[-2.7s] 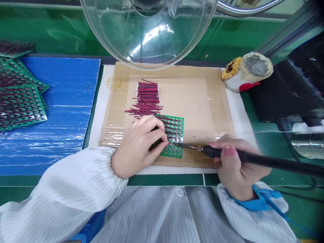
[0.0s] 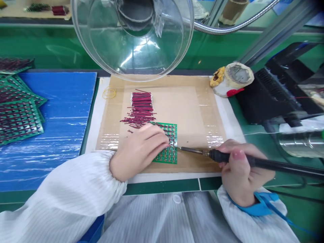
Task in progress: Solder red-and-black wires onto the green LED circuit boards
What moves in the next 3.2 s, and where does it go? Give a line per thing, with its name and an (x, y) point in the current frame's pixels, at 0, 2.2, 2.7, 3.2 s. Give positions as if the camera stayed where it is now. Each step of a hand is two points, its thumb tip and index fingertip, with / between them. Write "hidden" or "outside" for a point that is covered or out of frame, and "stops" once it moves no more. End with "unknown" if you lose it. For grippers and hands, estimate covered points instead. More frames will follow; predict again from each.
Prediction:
black soldering iron: (246, 160) (264, 111) (262, 143) (249, 161)
left hand: (167, 144)/(168, 145) (147, 111)/(147, 113) (149, 118)/(149, 116) (170, 148)/(168, 151)
right hand: (233, 150)/(222, 152) (245, 99)/(256, 82) (269, 135)/(239, 130) (228, 150)/(217, 151)

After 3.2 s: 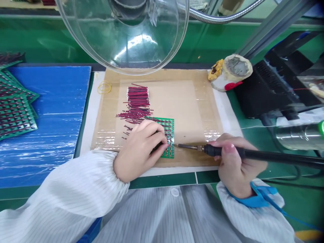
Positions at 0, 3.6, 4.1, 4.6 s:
black soldering iron: (246, 153) (188, 133) (208, 131) (205, 127)
green circuit board with soldered wires: (165, 136) (159, 137) (156, 137) (157, 141)
left hand: (167, 143)/(165, 146) (126, 105)/(134, 106) unknown
right hand: (224, 144)/(214, 145) (171, 151)/(181, 117) (180, 136)/(193, 106) (182, 137)/(194, 109)

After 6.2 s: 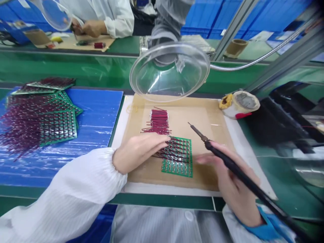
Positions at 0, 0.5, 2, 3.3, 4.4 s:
black soldering iron: (238, 172) (229, 176) (225, 173) (247, 176) (228, 180)
red-and-black wire: hidden hidden hidden (161, 125) (160, 163)
left hand: (164, 146)/(168, 141) (160, 161)/(158, 164) (159, 161)/(158, 164) (163, 125)/(164, 124) (162, 163)/(163, 164)
right hand: (213, 160)/(212, 143) (211, 165)/(204, 167) (216, 165)/(208, 167) (236, 165)/(225, 164) (203, 171)/(199, 169)

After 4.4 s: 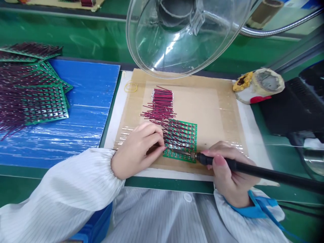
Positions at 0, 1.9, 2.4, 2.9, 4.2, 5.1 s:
black soldering iron: (240, 167) (301, 120) (300, 137) (277, 153) (259, 169) (248, 168)
red-and-black wire: hidden hidden hidden (166, 127) (168, 149) (168, 148)
right hand: (210, 157)/(206, 154) (315, 108)/(301, 97) (291, 124)/(291, 111) (256, 141)/(244, 134) (230, 155)/(220, 157) (225, 155)/(218, 157)

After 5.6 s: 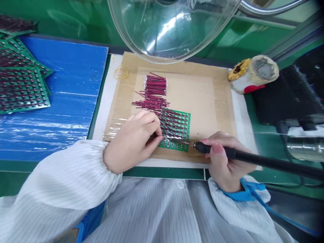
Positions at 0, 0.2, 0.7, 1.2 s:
black soldering iron: (237, 155) (260, 160) (268, 168) (289, 165)
right hand: (213, 143)/(207, 143) (229, 145)/(218, 144) (267, 77)/(243, 84) (255, 147)/(240, 143)

